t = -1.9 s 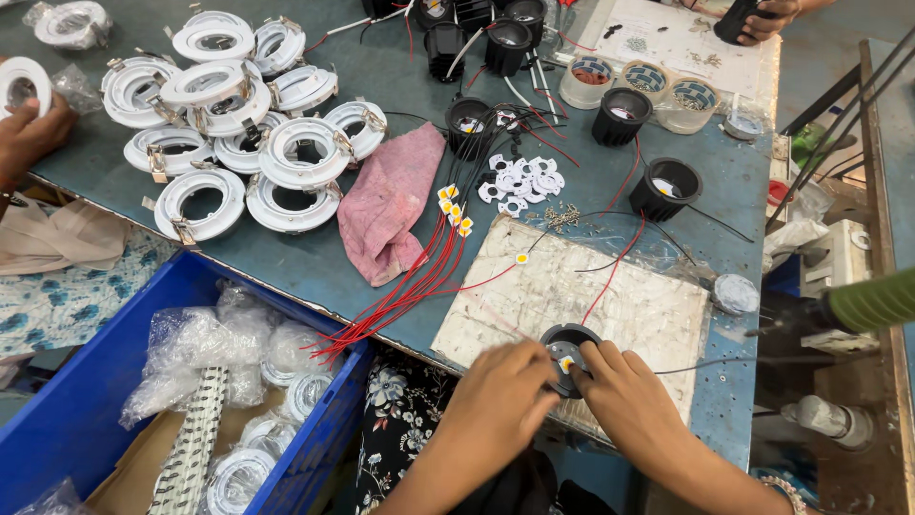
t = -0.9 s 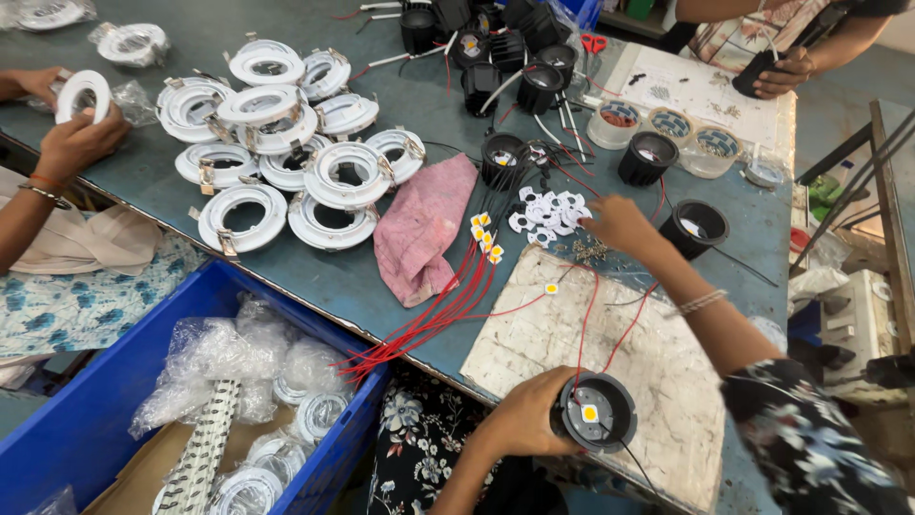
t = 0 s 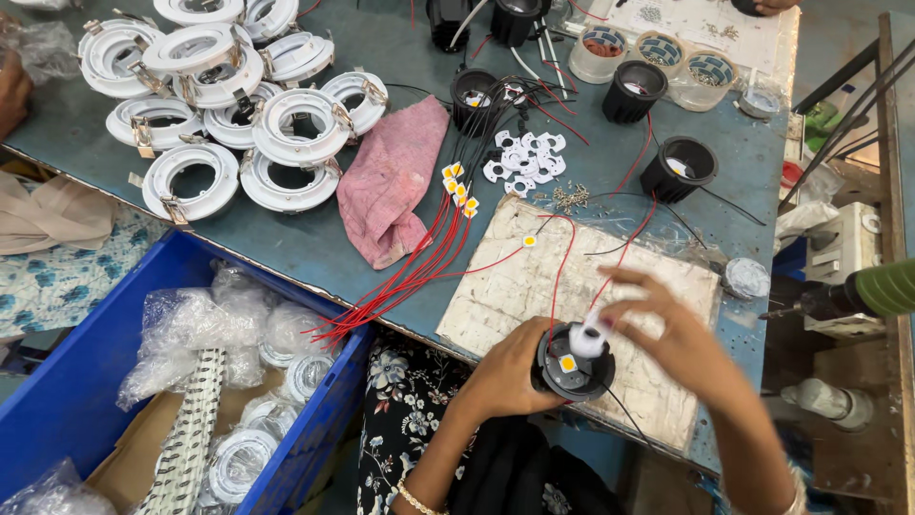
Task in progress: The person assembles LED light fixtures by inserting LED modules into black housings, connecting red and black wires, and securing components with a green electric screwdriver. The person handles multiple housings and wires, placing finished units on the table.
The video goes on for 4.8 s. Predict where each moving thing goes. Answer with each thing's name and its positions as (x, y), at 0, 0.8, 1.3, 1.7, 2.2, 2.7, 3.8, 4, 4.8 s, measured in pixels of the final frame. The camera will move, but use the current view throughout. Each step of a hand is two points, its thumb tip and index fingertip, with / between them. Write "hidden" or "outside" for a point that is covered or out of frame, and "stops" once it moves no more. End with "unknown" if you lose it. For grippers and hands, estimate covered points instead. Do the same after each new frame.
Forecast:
black round light housing: (575, 363) (583, 370) (603, 381) (607, 379) (613, 379) (616, 383) (610, 383) stops
yellow LED module with red and black wires: (568, 363) (577, 370) (596, 380) (594, 376) hidden hidden hidden hidden hidden
white plastic LED holder: (586, 339) (578, 366) (597, 380) (598, 377) (610, 383) (606, 390) stops
left hand: (569, 399)/(558, 324) (596, 411)/(560, 338) (610, 444)/(600, 372) (597, 437)/(591, 387) (592, 379)/(587, 369) (590, 376)/(592, 363) (587, 370)/(592, 361) (578, 372)/(587, 364) (572, 385)/(582, 368)
right hand: (612, 322)/(606, 314) (599, 419)/(606, 342) (595, 418)/(593, 355) (590, 415)/(597, 350) (589, 415)/(597, 350) (592, 415)/(604, 348) (593, 414)/(598, 355) (604, 414)/(594, 355) (603, 236)/(596, 227)

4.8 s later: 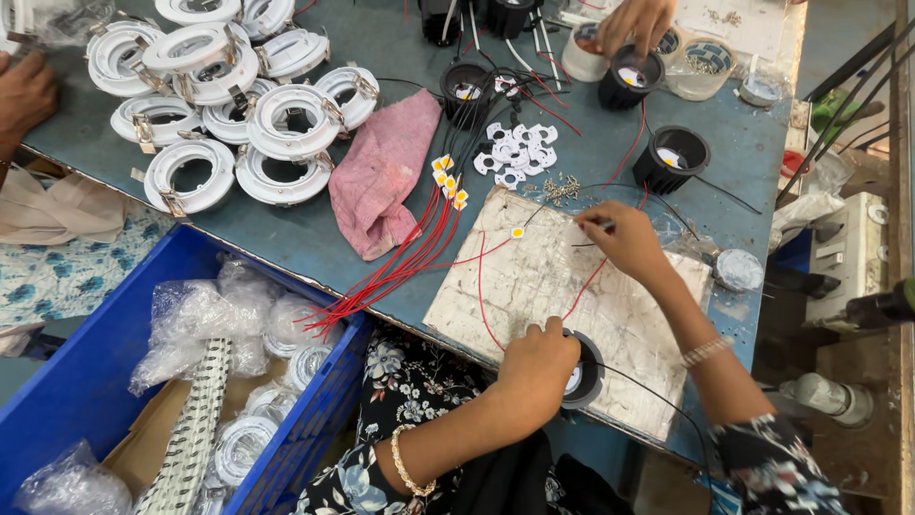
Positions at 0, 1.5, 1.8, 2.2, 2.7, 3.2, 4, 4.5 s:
green electric screwdriver: (886, 305) (886, 305) (886, 305) (886, 305) outside (802, 353) (686, 365) (680, 356)
small metal screw: hidden (760, 308) (772, 308) (765, 318) (750, 327) (622, 384) hidden hidden
right hand: (585, 228)/(579, 219) (759, 316)/(759, 307) (774, 316)/(780, 309) (767, 328)/(784, 319) outside outside/(816, 312) (753, 430)/(656, 332) (746, 419)/(649, 331)

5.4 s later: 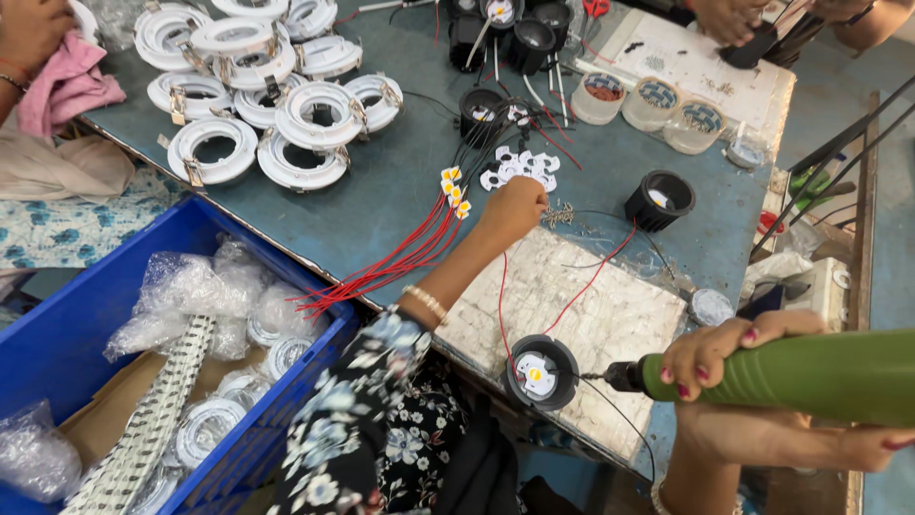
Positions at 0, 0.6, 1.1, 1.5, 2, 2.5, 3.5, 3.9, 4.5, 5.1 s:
green electric screwdriver: (779, 378) (761, 378) (753, 384) (745, 397) (733, 392) (668, 339) (546, 283) (545, 292) (598, 327) (611, 316)
left hand: (546, 211)/(544, 210) (540, 198)/(541, 197) (552, 386)/(551, 369) (556, 406)/(552, 384) (558, 410)/(551, 381) (504, 396)/(475, 343) (529, 413)/(522, 341) stops
right hand: (882, 480)/(741, 363) (895, 473)/(747, 368) (907, 451)/(786, 379) (894, 473)/(757, 386) (889, 464)/(742, 377) (747, 404)/(651, 325) (618, 351)/(563, 300) (627, 344)/(558, 302) (704, 386)/(633, 318) (735, 396)/(619, 339)

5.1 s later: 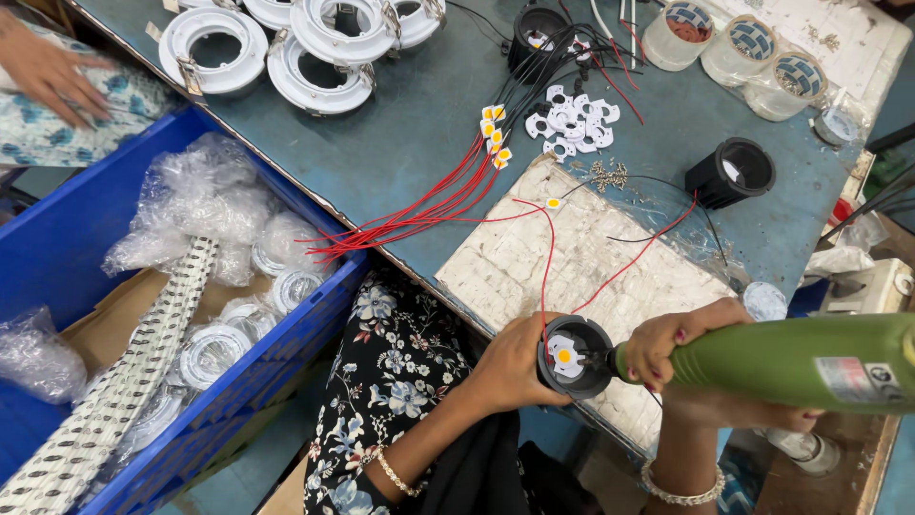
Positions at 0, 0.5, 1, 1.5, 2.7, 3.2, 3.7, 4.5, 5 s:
black round light housing: (576, 358) (574, 358) (575, 377) (601, 370) (607, 395) (604, 390) (603, 390) (603, 394) (604, 400)
yellow LED module with red and black wires: (563, 356) (564, 357) (571, 370) (604, 369) (608, 394) (595, 380) (595, 381) hidden hidden
white plastic LED holder: (563, 356) (564, 356) (571, 371) (603, 373) (601, 389) (600, 386) (598, 386) (614, 391) (613, 400)
green electric screwdriver: (765, 362) (780, 398) outside stops
left hand: (570, 398)/(565, 319) (570, 397)/(563, 319) (570, 414)/(580, 337) (583, 404)/(567, 307) (598, 367)/(605, 344) (598, 365)/(603, 341) (597, 365)/(602, 341) (608, 403)/(605, 353) (614, 418)/(605, 356)
right hand: (829, 430)/(691, 341) (804, 429)/(679, 340) outside (607, 389)/(619, 362) outside (644, 420)/(644, 452) (633, 421)/(627, 447) (609, 407)/(620, 423) (605, 411)/(615, 413)

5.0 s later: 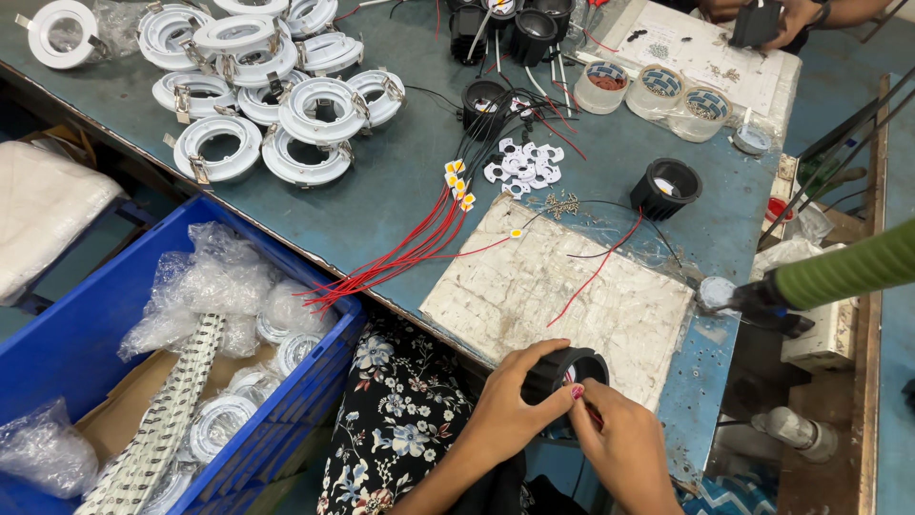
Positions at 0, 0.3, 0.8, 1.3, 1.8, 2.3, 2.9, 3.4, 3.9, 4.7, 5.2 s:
black round light housing: (565, 381) (566, 385) (569, 375) (568, 375) (559, 405) (553, 410) (536, 347) (537, 339) (542, 341) stops
yellow LED module with red and black wires: hidden hidden (562, 366) (561, 368) (552, 400) (547, 403) (533, 339) stops
white plastic LED holder: (569, 376) (574, 378) (563, 365) (561, 368) (555, 400) (551, 405) (533, 339) (548, 333) (538, 337) stops
left hand: (574, 394)/(562, 343) (578, 403)/(569, 347) (560, 389)/(555, 321) (513, 335)/(547, 321) (421, 270)/(415, 263) (381, 238)/(373, 232) (515, 326)/(518, 299) (529, 329)/(535, 299) (525, 322)/(534, 298) (521, 314)/(534, 298) (528, 327)/(533, 299)
right hand: (574, 397)/(586, 400) (578, 397)/(587, 394) (602, 388)/(638, 350) (591, 396)/(593, 353) (599, 420)/(586, 379) (597, 424)/(588, 379) (558, 366)/(565, 330) (538, 328)/(553, 309) (583, 390)/(565, 360) (630, 396)/(618, 408) (555, 383)/(561, 405)

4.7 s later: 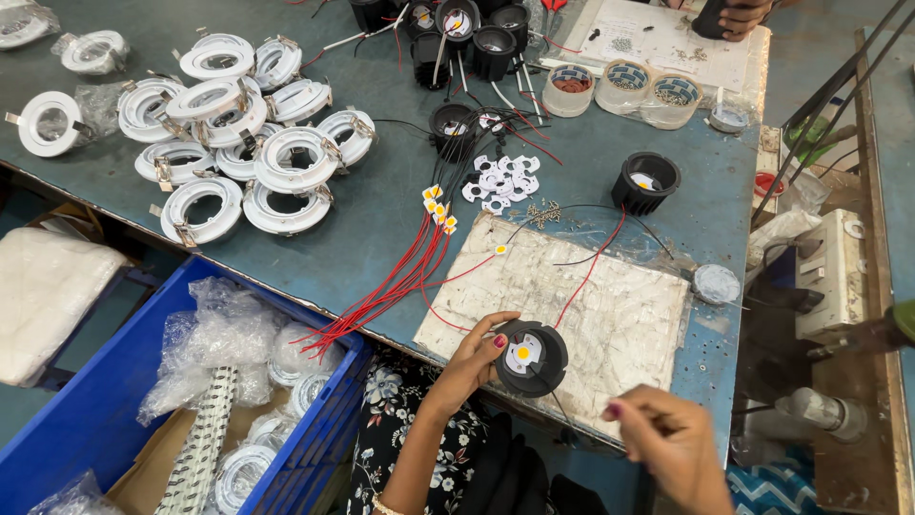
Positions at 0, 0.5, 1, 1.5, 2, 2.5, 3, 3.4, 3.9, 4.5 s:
black round light housing: (528, 358) (532, 362) (531, 364) (548, 405) (551, 462) (547, 417) stops
yellow LED module with red and black wires: (523, 353) (525, 356) (534, 385) (544, 417) (555, 454) (548, 413) (558, 409) (552, 409) (555, 412) (548, 409)
white plastic LED holder: (523, 353) (525, 356) (532, 382) (542, 415) (554, 457) (548, 413) (557, 406) (553, 406) stops
left hand: (504, 336)/(518, 315) (512, 349)/(518, 316) (523, 379)/(525, 316) (537, 446)/(554, 360) (522, 436)/(574, 406) (517, 379)/(555, 375) (550, 433)/(558, 371) (538, 429)/(554, 370) (546, 445)/(558, 374) (542, 438)/(551, 373)
right hand: (626, 404)/(617, 418) (550, 401)/(559, 422) (527, 370)/(530, 382) (589, 364)/(574, 364) (643, 329)/(633, 328) (597, 361)/(573, 367) (586, 362)/(566, 367) (578, 360)/(569, 365) (571, 354)/(564, 368) (567, 349)/(563, 368)

